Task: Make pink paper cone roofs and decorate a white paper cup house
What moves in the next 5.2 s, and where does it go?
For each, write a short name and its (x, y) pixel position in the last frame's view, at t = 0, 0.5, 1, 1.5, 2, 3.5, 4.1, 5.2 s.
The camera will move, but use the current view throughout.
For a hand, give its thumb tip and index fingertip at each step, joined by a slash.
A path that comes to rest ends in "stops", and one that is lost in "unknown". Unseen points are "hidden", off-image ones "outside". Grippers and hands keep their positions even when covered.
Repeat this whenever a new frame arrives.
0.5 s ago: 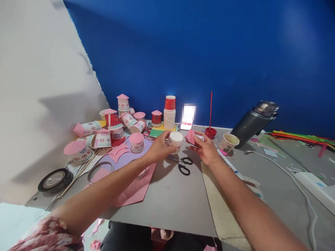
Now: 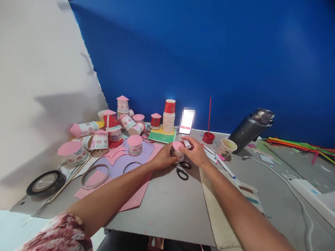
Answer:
white glue stick: (187, 144) (195, 144) (189, 145) stops
right hand: (181, 146)/(182, 139) (189, 142)/(190, 139) (182, 148)/(184, 139) (184, 147)/(185, 138) (183, 147)/(184, 139) (181, 150)/(184, 140) stops

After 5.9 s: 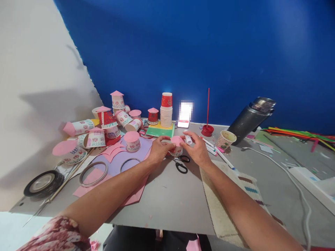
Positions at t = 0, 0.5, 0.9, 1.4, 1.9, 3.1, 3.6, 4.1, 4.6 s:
left hand: (175, 146)/(171, 139) (176, 144)/(170, 138) (176, 144)/(170, 137) (175, 144)/(170, 137) (176, 144)/(170, 137) (174, 139)/(178, 135) (174, 139)/(179, 135) (174, 139)/(179, 135) (174, 139)/(177, 134)

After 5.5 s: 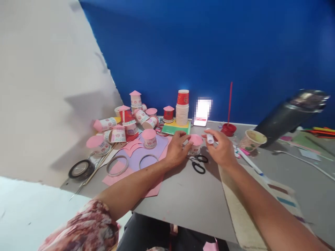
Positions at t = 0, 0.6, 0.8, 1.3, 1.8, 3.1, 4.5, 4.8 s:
decorated white paper cup: (194, 148) (195, 149) (195, 149) (195, 148) (193, 147) (192, 146) (145, 98) (150, 101)
pink paper cone roof: (196, 139) (196, 140) (197, 140) (195, 139) (195, 138) (193, 136) (142, 87) (149, 92)
left hand: (191, 142)/(192, 137) (192, 143)/(192, 138) (192, 143)/(192, 137) (193, 142)/(193, 136) (191, 140)/(192, 135) (194, 141)/(186, 129) (149, 98)/(136, 84) (153, 102)/(144, 88)
right hand: (207, 140)/(203, 131) (204, 141)/(202, 133) (204, 139)/(202, 131) (201, 136)/(199, 129) (205, 136)/(204, 129) (201, 133)/(200, 128) (205, 135)/(204, 132) (203, 137)/(201, 136)

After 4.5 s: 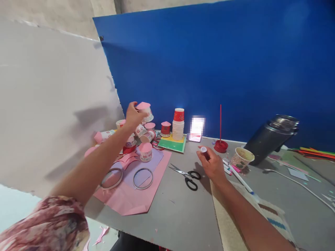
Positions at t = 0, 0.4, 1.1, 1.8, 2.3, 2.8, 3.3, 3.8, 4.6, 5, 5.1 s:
decorated white paper cup: (145, 114) (150, 116) (150, 120) stops
pink paper cone roof: (143, 105) (150, 109) (149, 114) stops
white glue stick: (204, 150) (200, 151) (199, 154) (198, 154) (195, 151) (194, 152) (194, 151) (201, 153) (197, 150) (192, 151) (192, 151)
plain white paper cup: (120, 124) (120, 124) (120, 124) (120, 124) (119, 124) (117, 124) (115, 124) (185, 158) (182, 159) (183, 163) (183, 164)
left hand: (149, 115)/(138, 103) (153, 117)/(145, 105) (145, 145)/(144, 147) (163, 195)/(170, 191) (119, 124)/(119, 127) (125, 123)/(121, 124) (119, 122)/(117, 121) (178, 150)/(175, 156) (180, 159)/(178, 159) (183, 164)/(182, 163) (183, 162)/(182, 164)
right hand: (198, 151)/(198, 148) (197, 153)/(196, 152) (197, 155)/(194, 150) (203, 159)/(195, 147) (195, 162)/(192, 153) (194, 163)/(191, 155) (194, 163)/(191, 155) (198, 156)/(196, 147) (193, 151)/(192, 145) (186, 163)/(190, 149) (184, 163)/(189, 149)

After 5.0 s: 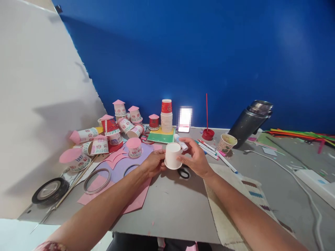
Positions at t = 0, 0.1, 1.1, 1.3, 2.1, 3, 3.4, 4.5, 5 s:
white glue stick: (181, 143) (181, 144) (181, 148) (184, 144) (187, 144) (195, 135) (195, 139) hidden hidden
plain white paper cup: (173, 156) (174, 157) (164, 145) (165, 148) (165, 152) (168, 154) (170, 154) (170, 156) (166, 152)
black-handled scissors: (183, 171) (183, 171) (182, 169) (181, 164) (184, 151) (187, 149) stops
white marker with pink end: hidden hidden hidden hidden hidden hidden hidden (210, 150) (196, 144)
left hand: (173, 158)/(172, 156) (173, 155)/(172, 157) (161, 147)/(167, 143) (161, 145)/(167, 143) (169, 155)/(166, 146) (173, 156)/(169, 147) (175, 155)/(169, 146) (174, 157)/(170, 147) (163, 148)/(166, 146)
right hand: (176, 156)/(179, 142) (175, 157)/(179, 142) (179, 148)/(177, 146) (183, 144)/(181, 142) (186, 147)/(186, 143) (193, 141)/(193, 143) (193, 144)/(196, 144) (202, 147)/(207, 147) (198, 145)/(194, 137)

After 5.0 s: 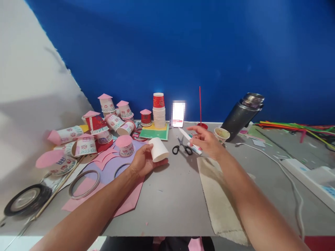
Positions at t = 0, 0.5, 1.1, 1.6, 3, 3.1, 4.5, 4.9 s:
white marker with pink end: (189, 139) (179, 148) (177, 155) (176, 158) (178, 156) (180, 151) (197, 135) hidden
right hand: (191, 140)/(187, 132) (178, 148)/(173, 148) (170, 156)/(171, 156) (169, 159)/(170, 159) (172, 156)/(172, 158) (174, 152)/(174, 154) (194, 131)/(193, 127) (179, 128)/(176, 119)

